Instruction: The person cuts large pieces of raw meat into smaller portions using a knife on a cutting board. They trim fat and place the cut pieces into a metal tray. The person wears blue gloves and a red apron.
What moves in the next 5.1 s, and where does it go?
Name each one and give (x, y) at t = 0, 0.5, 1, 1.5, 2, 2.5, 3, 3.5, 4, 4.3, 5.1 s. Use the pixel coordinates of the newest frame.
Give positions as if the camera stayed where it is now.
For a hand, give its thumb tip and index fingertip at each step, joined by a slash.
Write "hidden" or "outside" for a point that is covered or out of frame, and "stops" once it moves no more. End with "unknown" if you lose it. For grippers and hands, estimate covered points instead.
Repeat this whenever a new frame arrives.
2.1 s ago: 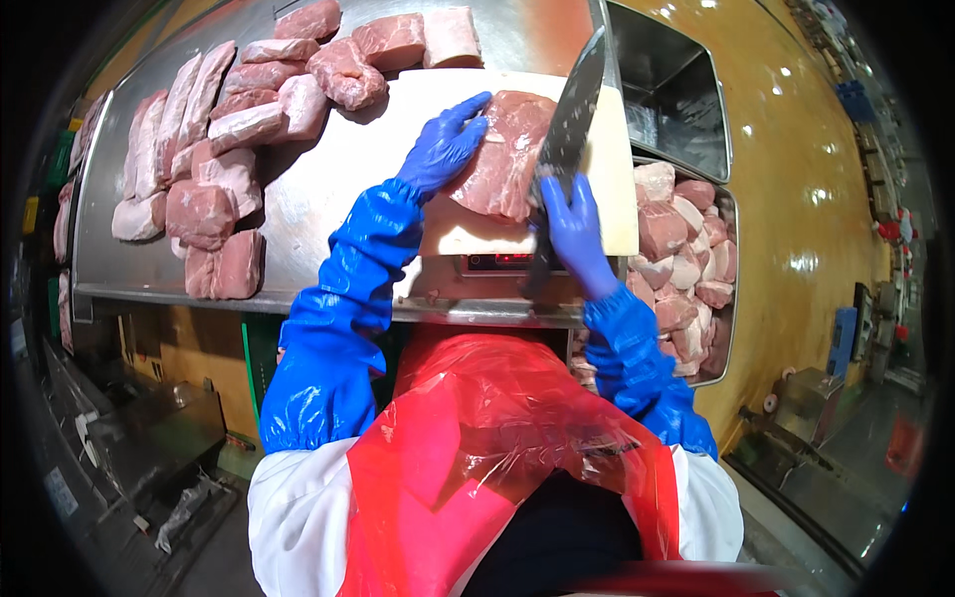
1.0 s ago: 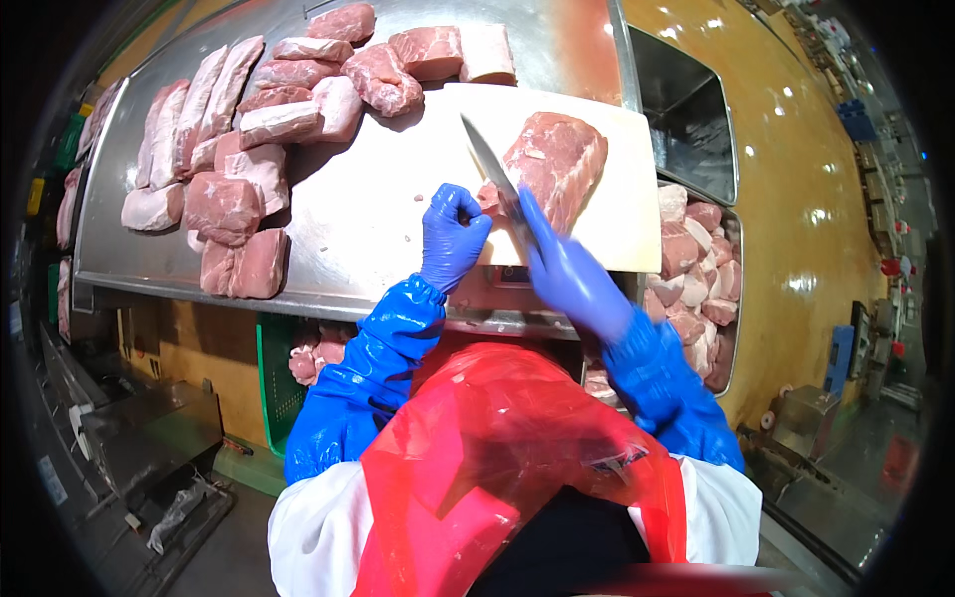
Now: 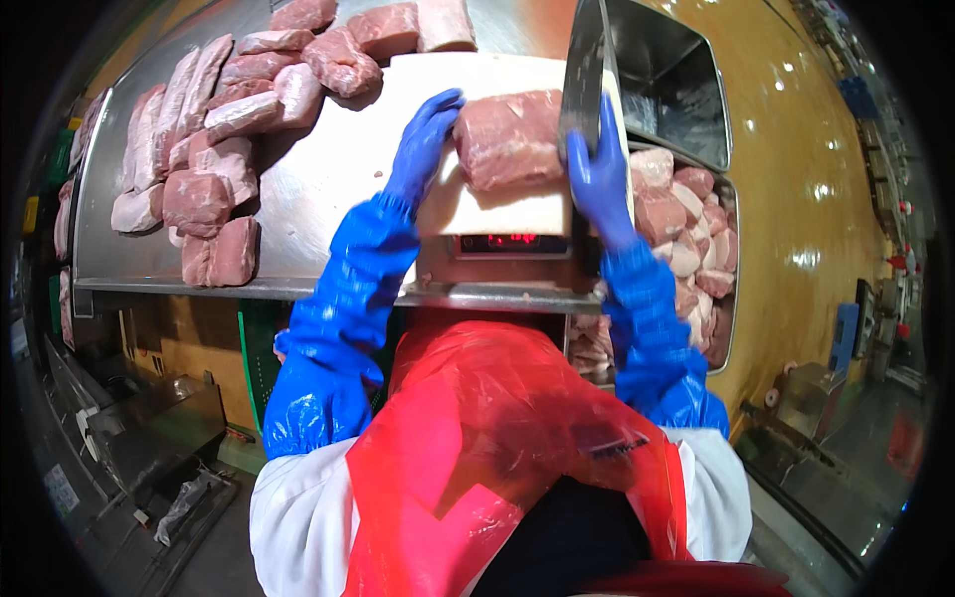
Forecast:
large kitchen knife: (580, 104) (533, 245) (516, 172) (520, 254) (479, 179) (632, 199) (584, 116) (484, 168) (568, 224) (485, 106) (529, 237)
large pork chunk with fat streak: (510, 140) (530, 143) (530, 143) (530, 143) (530, 143) (530, 143) (488, 147) (502, 133) (502, 133) (524, 122) (516, 134)
thin pink pork slice: hidden (479, 182) (476, 179) (458, 163) (459, 158) (371, 139) hidden hidden hidden hidden hidden
small fatty pork trimming: hidden hidden hidden hidden hidden hidden hidden hidden hidden (466, 163) (394, 109)
left hand: (443, 127)/(447, 104) (465, 186)/(464, 179) (459, 190)/(453, 181) (435, 163)/(430, 160) (437, 135)/(437, 131) (369, 148)/(374, 142) (456, 168)/(417, 135) (425, 191)/(423, 169) (427, 166)/(416, 148) (450, 170)/(446, 164) (378, 118)/(371, 115)
right hand: (569, 137)/(596, 98) (567, 295)/(559, 242) (523, 232)/(548, 176) (560, 347)/(551, 283) (488, 268)/(494, 199) (619, 271)/(646, 217) (562, 134)/(599, 109) (526, 227)/(528, 171) (613, 296)/(604, 233) (489, 142)/(504, 90) (584, 327)/(560, 258)

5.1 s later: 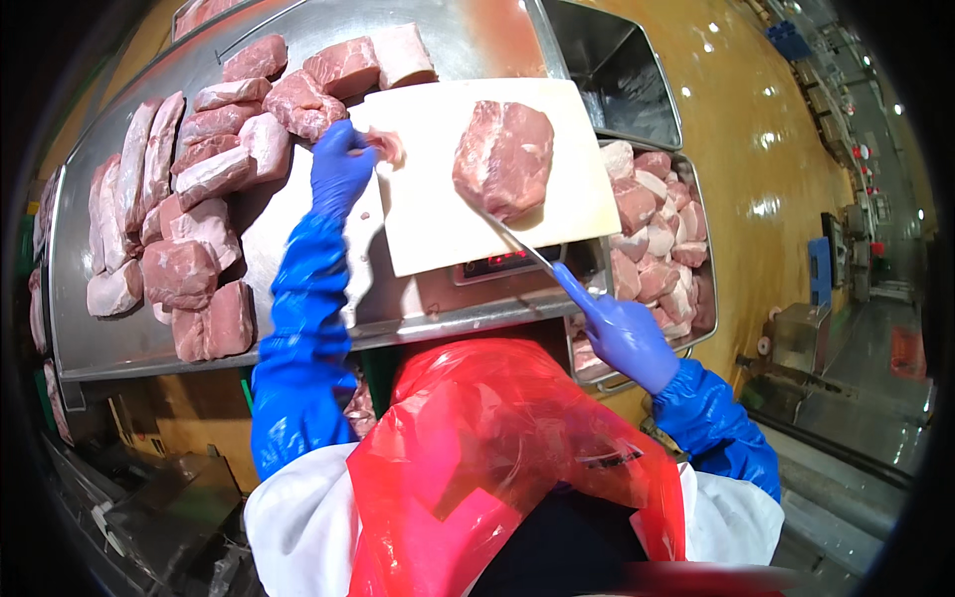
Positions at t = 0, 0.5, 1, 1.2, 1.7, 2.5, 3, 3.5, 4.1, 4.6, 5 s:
large kitchen knife: (534, 254) (510, 125) (460, 167) (533, 236) (442, 158) (509, 228) (571, 111) (463, 159) (531, 71) (486, 189) (572, 242)
large pork chunk with fat streak: (504, 158) (471, 162) (499, 150) (499, 150) (499, 150) (499, 150) (515, 165) (503, 149) (494, 153) (497, 163) (497, 163)
narrow pork trimming: hidden hidden (455, 191) (470, 200) (459, 200) (367, 152) hidden hidden hidden hidden hidden
small pork trimming: hidden hidden hidden hidden hidden hidden hidden (462, 200) (316, 379) hidden hidden
left hand: (368, 156)/(361, 154) (379, 225)/(355, 202) (458, 202)/(458, 190) (448, 199)/(444, 190) (463, 224)/(458, 212) (373, 156)/(357, 152) (389, 292)/(366, 270) (453, 217)/(449, 216) (324, 357)/(308, 346) (413, 197)/(413, 189) (461, 225)/(458, 212)
right hand: (596, 325)/(567, 268) (496, 168)/(509, 132) (518, 229)/(499, 181) (598, 290)/(568, 247) (509, 221)/(489, 173) (571, 290)/(537, 234) (558, 147)/(575, 103) (513, 212)/(499, 158) (542, 107)/(541, 66) (530, 231)/(521, 181) (619, 301)/(604, 251)

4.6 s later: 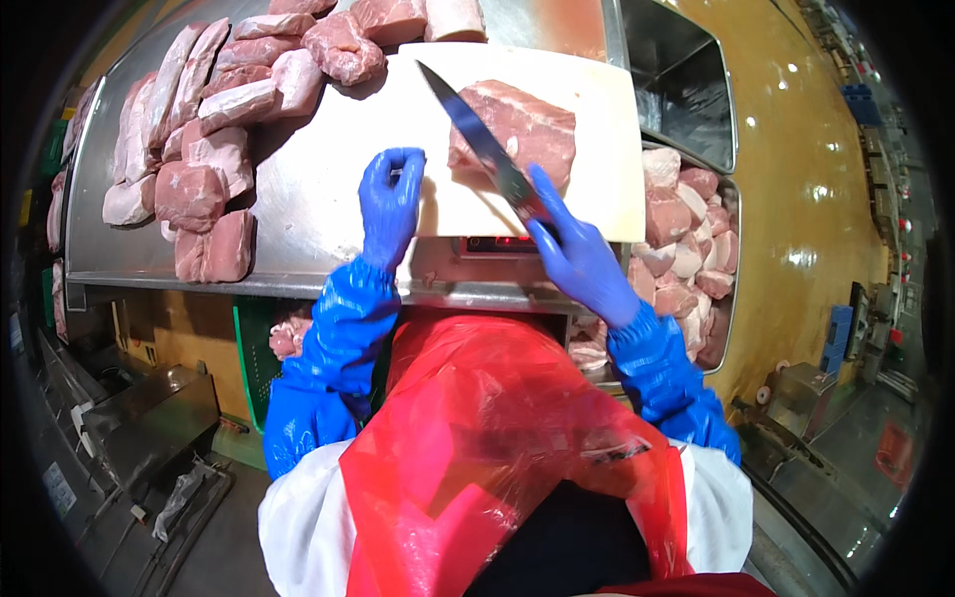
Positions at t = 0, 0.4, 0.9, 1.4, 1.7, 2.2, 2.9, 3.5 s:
large kitchen knife: (495, 161) (581, 235) (476, 168) (469, 151) (524, 124) (574, 106) (607, 112) (578, 138)
large pork chunk with fat streak: (516, 137) (516, 137) (516, 137) (516, 137) (516, 137) (490, 134) (499, 133) (505, 132)
left hand: (417, 158)/(420, 150) (462, 196)/(460, 181) (440, 202)/(432, 197) (348, 213)/(297, 169) (291, 267)/(265, 255) (508, 77)/(512, 67) (450, 177)/(424, 150) (503, 51)/(516, 37)
right hand: (537, 215)/(535, 159) (621, 311)/(613, 253) (524, 248)/(501, 180) (517, 240)/(513, 162) (556, 211)/(565, 137) (546, 131)/(593, 102) (597, 169)/(611, 125) (554, 174)/(570, 149)

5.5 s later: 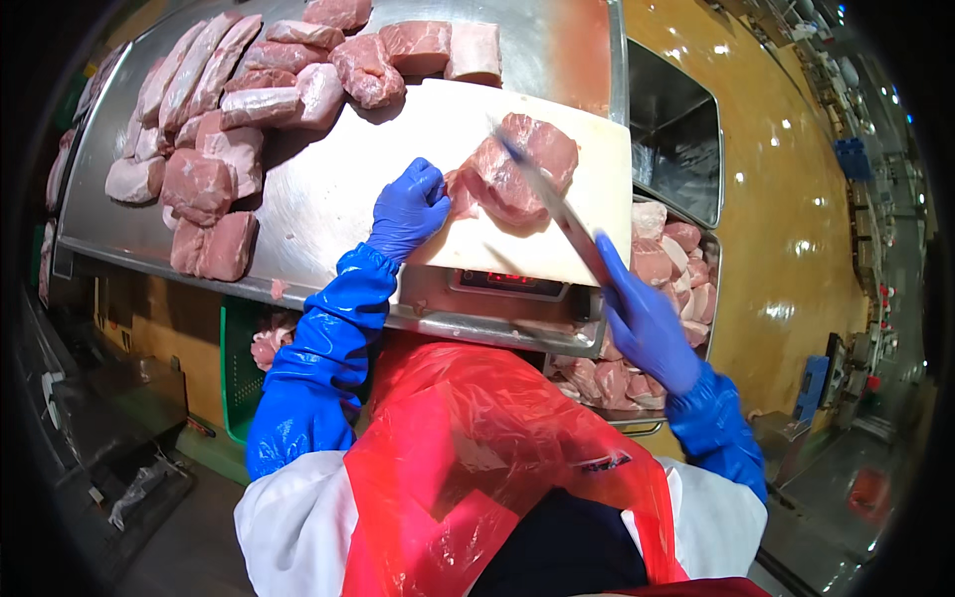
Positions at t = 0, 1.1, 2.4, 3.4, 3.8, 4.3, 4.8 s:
large kitchen knife: (564, 216) (608, 136) (649, 228) (655, 197) (601, 212) (608, 154) (603, 86)
flat rectangular pork piece: (227, 246) (227, 246) (236, 234) (525, 198) (525, 198) (531, 194) hidden
left hand: (444, 190)/(435, 191) (298, 313)/(279, 296) (245, 237)/(228, 215) (331, 128)/(341, 110) (359, 216)/(358, 198) (523, 223)/(536, 184) unknown
right hand: (609, 291)/(599, 233) (616, 124)/(614, 112) (630, 258)/(640, 245) (637, 219)/(639, 197) (590, 266)/(599, 237) (592, 179)/(588, 177) (579, 127)/(580, 121)

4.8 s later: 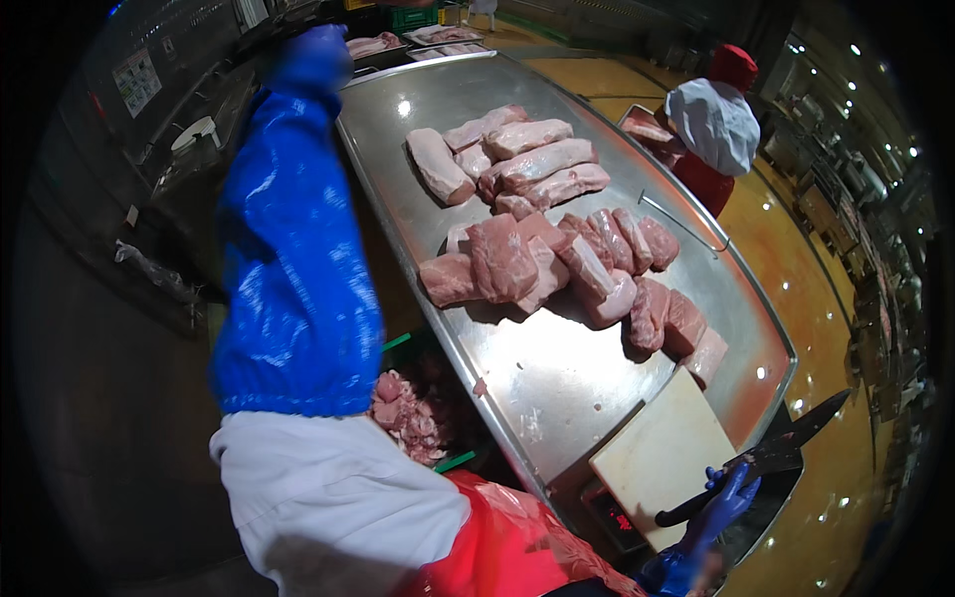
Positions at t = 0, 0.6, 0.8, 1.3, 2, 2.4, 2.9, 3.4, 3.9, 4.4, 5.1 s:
large kitchen knife: (768, 452) (720, 480) (704, 506) (716, 506) (712, 531) (721, 488) (671, 476) (622, 547) (688, 460) (692, 441) (734, 487)
thick marbled pork chunk: (501, 258) (505, 254) (496, 259) (571, 332) (659, 422) (667, 499) (699, 486) (699, 486) (699, 486) (699, 486) (681, 486)
left hand: (355, 52)/(353, 34) (549, 296)/(533, 256) (523, 234)/(485, 213) (585, 354)/(586, 299) (620, 432)/(654, 412) (647, 485)/(665, 461) (626, 450)/(635, 447) (626, 473)/(631, 462) (635, 464)/(637, 457) (634, 442)/(632, 436) (500, 439)/(508, 420)
right hand: (743, 467)/(743, 463) (693, 505)/(692, 503) (674, 530)/(674, 528) (684, 534)/(684, 531) (683, 545)/(681, 542) (695, 498)/(696, 496) (652, 519)/(679, 496) (609, 588)/(636, 561) (657, 499)/(694, 478) (644, 492)/(688, 463) (708, 496)/(714, 489)

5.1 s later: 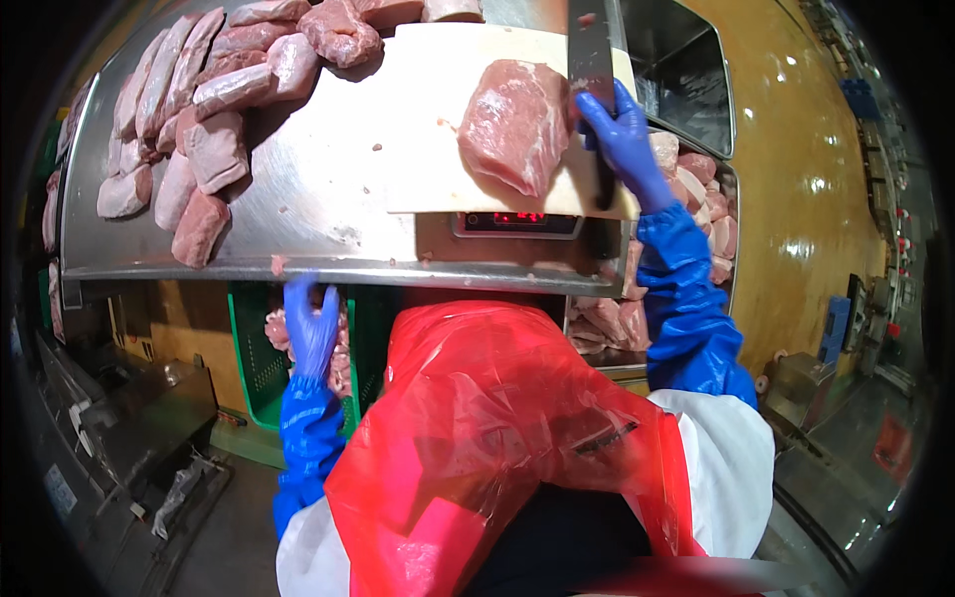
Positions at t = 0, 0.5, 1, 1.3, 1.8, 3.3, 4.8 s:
large kitchen knife: (591, 67) (503, 126) (565, 187) (462, 128) (455, 128) (510, 177) (511, 157)
thick marbled pork chunk: (515, 125) (509, 100) (509, 100) (509, 100) (509, 100) (487, 102) (525, 105)
thin pink pork slice: hidden hidden (448, 143) (451, 141) (430, 133) hidden hidden
left hand: (330, 292)/(316, 272) (446, 165)/(444, 154) (447, 152)/(438, 139) (437, 158)/(433, 154) (402, 148)/(398, 148) (455, 155)/(456, 140) (461, 149)/(451, 132)
right hand: (568, 103)/(568, 90) (530, 189)/(531, 134) (601, 267)/(597, 207) (509, 222)/(498, 160) (489, 226)/(479, 159) (555, 220)/(566, 218) (545, 216)/(551, 210)

